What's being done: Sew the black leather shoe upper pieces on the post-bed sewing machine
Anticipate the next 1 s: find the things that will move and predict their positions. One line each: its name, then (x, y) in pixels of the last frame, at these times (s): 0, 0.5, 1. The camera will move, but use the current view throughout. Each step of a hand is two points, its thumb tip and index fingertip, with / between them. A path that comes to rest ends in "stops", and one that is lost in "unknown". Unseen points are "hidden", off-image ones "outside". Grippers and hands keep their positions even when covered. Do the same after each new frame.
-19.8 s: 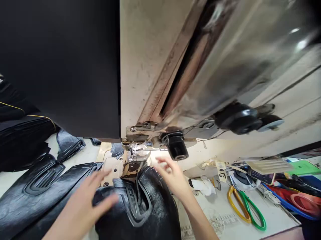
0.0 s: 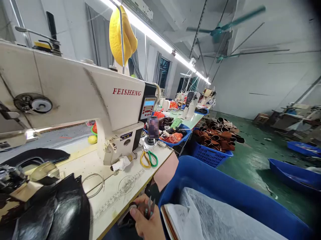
bobbin wound with black thread: (133, 208) (89, 204) (78, 187)
small thread snips: (149, 208) (114, 199) (101, 190)
right hand: (134, 207)/(134, 207) (82, 210)/(90, 201) (87, 189)/(75, 182)

